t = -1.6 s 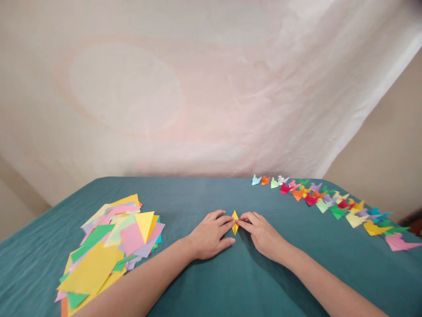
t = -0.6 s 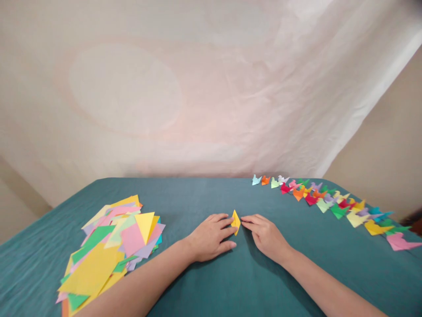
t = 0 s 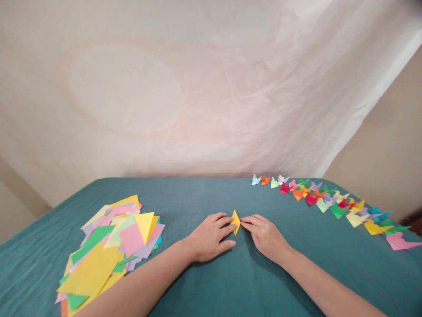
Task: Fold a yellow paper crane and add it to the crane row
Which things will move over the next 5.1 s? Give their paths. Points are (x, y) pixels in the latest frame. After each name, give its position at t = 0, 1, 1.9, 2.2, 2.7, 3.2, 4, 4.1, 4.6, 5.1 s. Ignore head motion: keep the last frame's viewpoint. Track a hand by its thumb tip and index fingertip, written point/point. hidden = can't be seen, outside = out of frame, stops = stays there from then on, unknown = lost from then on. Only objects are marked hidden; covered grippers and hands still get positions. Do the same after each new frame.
left hand: (234, 245)/(240, 227) (235, 245)/(240, 226) (236, 245)/(238, 227) (235, 245)/(237, 229) (230, 231)/(234, 228) (232, 237)/(237, 225) (233, 236)/(236, 222) (232, 235)/(236, 222) (228, 233)/(237, 223) (230, 237)/(237, 223)
right hand: (253, 227)/(239, 225) (249, 230)/(238, 225) (246, 230)/(235, 223) (244, 232)/(233, 223) (242, 234)/(231, 227) (243, 233)/(232, 229) (246, 233)/(231, 229) (246, 233)/(231, 229) (253, 240)/(231, 234) (259, 242)/(233, 239)

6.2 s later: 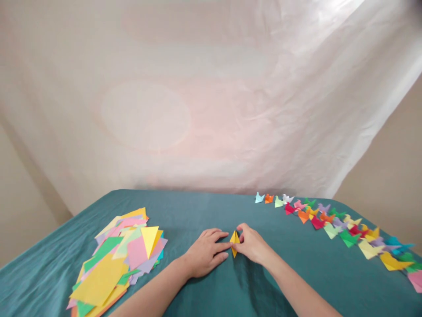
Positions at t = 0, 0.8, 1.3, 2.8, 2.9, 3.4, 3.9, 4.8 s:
partly folded yellow paper crane: (235, 243) (232, 248) (230, 254) (238, 252) (238, 250) (238, 251) (237, 257) (236, 257)
left hand: (227, 256)/(235, 246) (234, 245)/(229, 234) (232, 251)/(228, 239) (241, 259)/(238, 264) (242, 259)/(237, 264) (241, 260)/(237, 264) (240, 259)/(238, 265) (241, 263)/(237, 267)
right hand: (235, 244)/(236, 231) (234, 247)/(234, 244) (235, 253)/(236, 260) (241, 250)/(241, 258) (241, 249)/(241, 258) (242, 248)/(240, 255) (240, 252)/(244, 263) (242, 246)/(237, 252)

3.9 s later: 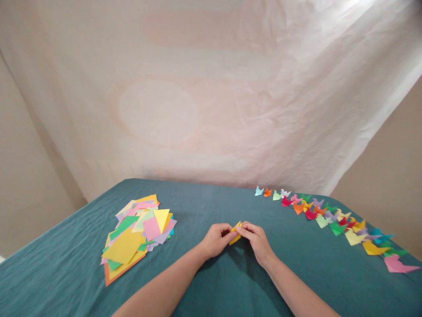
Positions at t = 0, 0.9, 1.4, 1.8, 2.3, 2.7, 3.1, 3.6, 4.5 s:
left hand: (238, 233)/(236, 240) (239, 237)/(235, 241) (237, 234)/(235, 239) (237, 235)/(234, 240) (238, 236)/(233, 241) (237, 231)/(235, 237) (237, 230)/(235, 237) (236, 228)/(236, 234) (236, 228)/(236, 230)
right hand: (238, 228)/(241, 237) (240, 223)/(236, 229) (240, 225)/(236, 222) (240, 225)/(236, 221) (240, 229)/(236, 221) (239, 229)/(235, 222) (239, 228)/(234, 222) (239, 228)/(234, 226) (239, 229)/(237, 230)

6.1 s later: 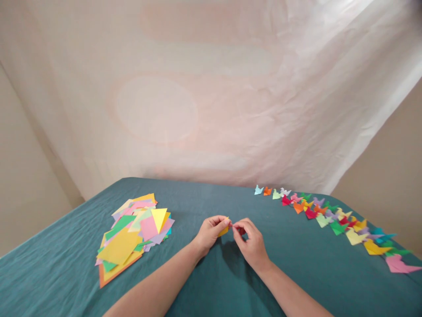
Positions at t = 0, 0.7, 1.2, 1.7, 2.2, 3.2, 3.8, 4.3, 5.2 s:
partly folded yellow paper crane: (224, 230) (229, 229) (232, 226) (234, 226) (232, 222) (229, 213) (232, 222) (230, 226) (231, 227)
left hand: (230, 221)/(232, 226) (231, 222)/(236, 223) (232, 223)/(231, 228) (232, 223)/(233, 223) (231, 220)/(227, 219) (227, 211)/(223, 211) (228, 221)/(230, 221) (228, 232)/(232, 230) (230, 229)/(233, 231)
right hand: (236, 229)/(234, 231) (235, 230)/(233, 233) (237, 227)/(237, 232) (237, 226)/(237, 233) (231, 226)/(233, 234) (242, 221)/(238, 217) (238, 225)/(231, 225) (234, 229)/(232, 233) (235, 230)/(233, 232)

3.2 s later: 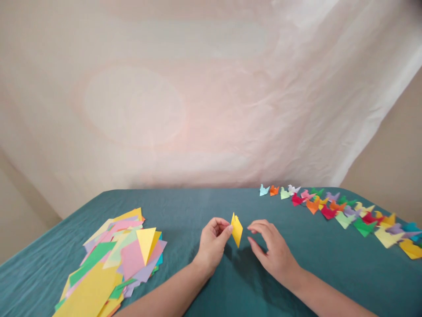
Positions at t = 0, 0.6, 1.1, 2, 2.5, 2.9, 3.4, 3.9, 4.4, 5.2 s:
partly folded yellow paper crane: (237, 230) (241, 241) (239, 246) stops
left hand: (234, 227)/(228, 227) (236, 240)/(239, 239) (238, 255)/(243, 250) (239, 251)/(243, 252) (238, 248)/(240, 251) (238, 246)/(237, 249) (238, 244)/(234, 246) (240, 246)/(243, 245) (243, 263)/(245, 246) (245, 277)/(244, 246)
right hand: (254, 239)/(249, 233) (250, 245)/(241, 246) (245, 250)/(243, 255) (247, 251)/(243, 254) (246, 248)/(247, 254) (246, 245)/(246, 251) (246, 244)/(249, 249) (245, 244)/(248, 249) (245, 243)/(248, 248) (251, 254)/(241, 252)

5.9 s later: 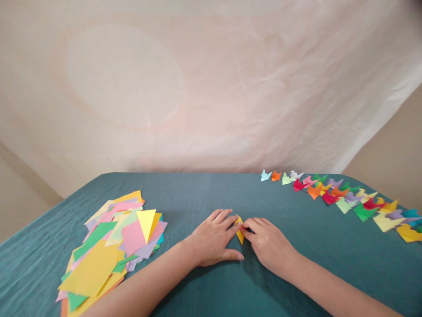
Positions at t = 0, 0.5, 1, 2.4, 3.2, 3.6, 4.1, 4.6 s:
right hand: (249, 237)/(241, 235) (252, 237)/(242, 238) (253, 235)/(240, 235) (252, 240)/(239, 230) (256, 236)/(242, 233) (249, 236)/(238, 228) (247, 231)/(239, 225) (248, 229)/(237, 221)

